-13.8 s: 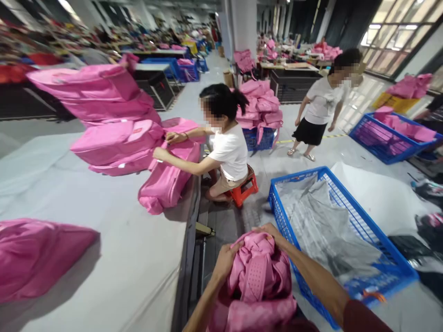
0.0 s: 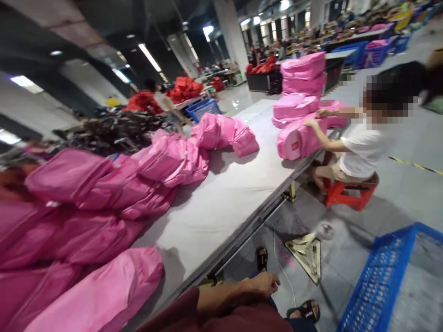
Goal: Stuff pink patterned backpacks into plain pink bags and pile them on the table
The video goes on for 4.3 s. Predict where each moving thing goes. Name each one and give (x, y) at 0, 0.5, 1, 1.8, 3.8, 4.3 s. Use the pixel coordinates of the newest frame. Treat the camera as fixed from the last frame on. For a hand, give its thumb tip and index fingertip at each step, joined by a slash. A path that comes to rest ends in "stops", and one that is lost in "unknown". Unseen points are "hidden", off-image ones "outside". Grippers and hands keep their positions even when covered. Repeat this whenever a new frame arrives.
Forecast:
plain pink bag: (104, 293) (104, 293) (139, 263) (208, 204) (220, 212) (257, 243)
left hand: (279, 298)/(285, 296) (210, 234)/(210, 227) unknown

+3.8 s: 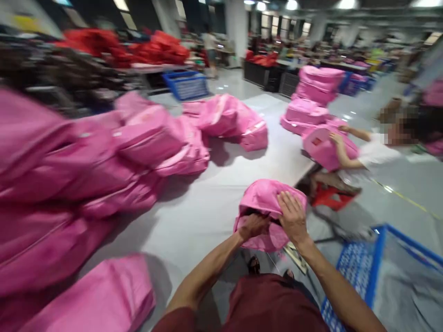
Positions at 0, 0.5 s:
plain pink bag: (270, 214) (329, 250)
left hand: (267, 231)/(270, 221) (320, 274)/(328, 277)
right hand: (280, 210)/(277, 195) (379, 271)/(374, 262)

